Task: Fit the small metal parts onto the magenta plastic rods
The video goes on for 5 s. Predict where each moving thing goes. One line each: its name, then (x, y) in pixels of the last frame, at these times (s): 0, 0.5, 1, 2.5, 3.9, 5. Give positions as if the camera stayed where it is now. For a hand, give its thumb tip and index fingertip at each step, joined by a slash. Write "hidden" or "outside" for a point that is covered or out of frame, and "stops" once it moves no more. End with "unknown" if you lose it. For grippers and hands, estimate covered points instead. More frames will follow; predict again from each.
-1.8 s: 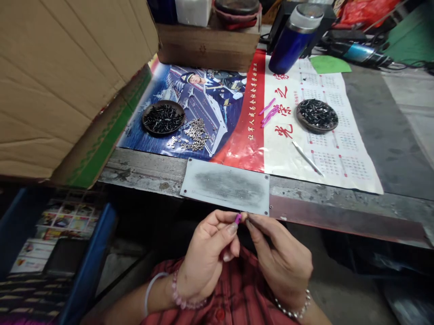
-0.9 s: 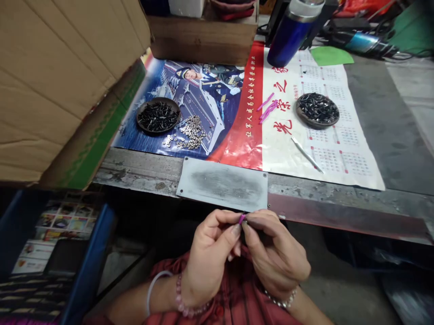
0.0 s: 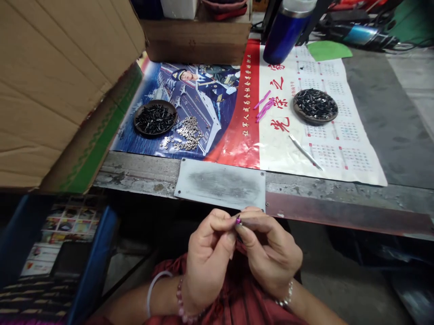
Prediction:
magenta plastic rod with metal tip: (239, 220) (240, 221) (242, 222) (220, 232) (229, 228) hidden
left hand: (233, 228)/(237, 230) (236, 229)/(239, 234) (235, 231)/(241, 233) (220, 236)/(219, 235) (225, 233)/(227, 233) (225, 243)/(232, 248)
right hand: (239, 223)/(238, 226) (243, 216)/(239, 229) (241, 222)/(242, 247) (217, 218)/(218, 208) (234, 231)/(232, 231) (235, 232)/(230, 241)

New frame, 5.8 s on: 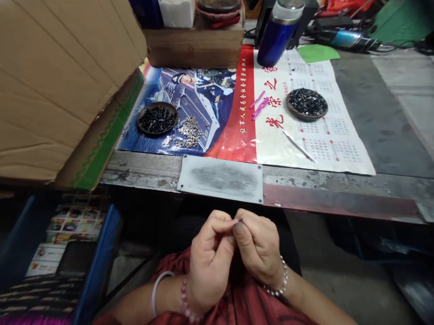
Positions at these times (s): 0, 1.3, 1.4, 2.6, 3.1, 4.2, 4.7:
magenta plastic rod with metal tip: (240, 221) (235, 216) (235, 215) (226, 217) (222, 215) (228, 220) (224, 218)
left hand: (233, 229)/(239, 230) (230, 224)/(235, 220) (229, 224)/(234, 222) (221, 224)/(225, 220) (219, 225)/(221, 221) (224, 228)/(226, 228) (218, 226)/(222, 226)
right hand: (234, 224)/(241, 244) (230, 221)/(235, 220) (231, 220)/(235, 220) (225, 221)/(224, 218) (223, 220)/(216, 219) (222, 223)/(223, 228) (219, 218)/(222, 233)

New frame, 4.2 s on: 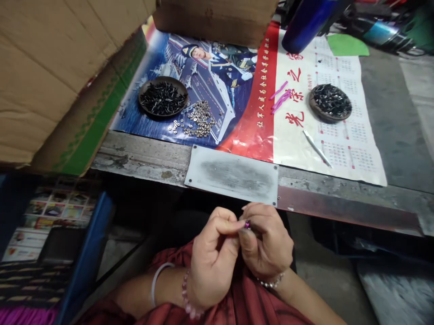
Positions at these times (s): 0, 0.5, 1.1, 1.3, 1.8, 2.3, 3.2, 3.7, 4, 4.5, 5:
magenta plastic rod with metal tip: (247, 225) (241, 222) (238, 218) (241, 218) (259, 210) (254, 212) (257, 217) (272, 221) (297, 209) (309, 206) hidden
left hand: (239, 232)/(245, 233) (233, 229)/(240, 231) (230, 223)/(237, 226) (238, 222)/(240, 220) (263, 215)/(258, 209) (262, 217)/(254, 215) (257, 222)/(252, 219) (264, 230)/(272, 234) (271, 219)/(293, 220) (285, 222)/(306, 229) (285, 221)/(286, 216)
right hand: (243, 230)/(240, 233) (238, 223)/(238, 239) (246, 221)/(240, 233) (263, 220)/(255, 221) (271, 217)/(274, 200) (263, 215)/(259, 212) (261, 220)/(262, 220) (271, 226)/(278, 228) (317, 222)/(315, 219) (339, 212)/(322, 225) (364, 224)/(306, 236)

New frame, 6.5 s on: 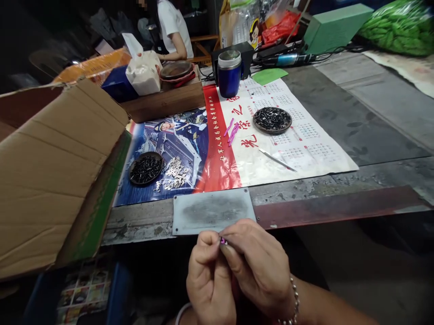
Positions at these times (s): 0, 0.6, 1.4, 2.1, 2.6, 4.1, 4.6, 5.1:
magenta plastic rod with metal tip: (222, 241) (223, 240) (224, 238) (222, 241) (221, 243) (205, 223) (191, 233) (133, 274)
left hand: (221, 251)/(221, 252) (223, 245)/(221, 241) (221, 249)/(224, 245) (226, 244)/(230, 234) (222, 243)/(226, 244) (204, 228)/(208, 224) (187, 238)/(196, 236) (130, 280)/(135, 276)
right hand: (227, 245)/(218, 247) (232, 230)/(227, 240) (226, 243)/(225, 242) (226, 237)/(235, 254) (223, 229)/(234, 253) (227, 204)/(228, 208) unknown

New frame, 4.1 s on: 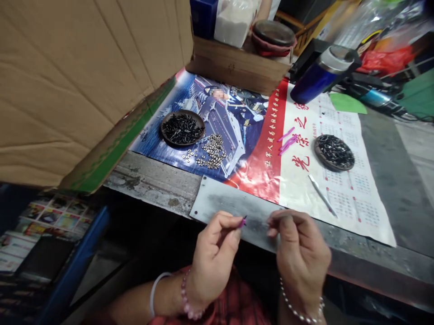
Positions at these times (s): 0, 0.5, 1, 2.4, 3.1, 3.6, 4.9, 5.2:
magenta plastic rod with metal tip: (242, 222) (224, 226) (136, 234) (191, 243) (237, 246) (260, 254) hidden hidden
left hand: (239, 227)/(245, 226) (219, 230)/(225, 230) (133, 240)/(138, 238) (188, 250)/(197, 245) (237, 256)/(236, 250) (254, 262)/(258, 260) (262, 268)/(273, 272) (265, 270)/(273, 277)

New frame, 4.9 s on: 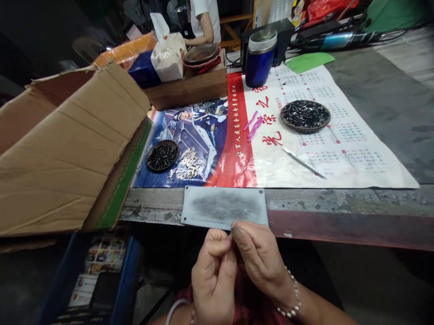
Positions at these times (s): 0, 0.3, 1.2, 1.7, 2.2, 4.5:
magenta plastic rod with metal tip: hidden hidden (228, 243) (230, 240) (231, 241) (208, 195)
left hand: (231, 250)/(235, 251) (228, 250)/(234, 254) (225, 255)/(231, 254) (229, 254)/(230, 257) (228, 255)/(231, 254) (203, 198)/(217, 197)
right hand: (236, 228)/(244, 257) (230, 238)/(234, 258) (233, 248)/(221, 247) (234, 240)/(228, 250) (229, 243)/(235, 260) (211, 190)/(211, 194)

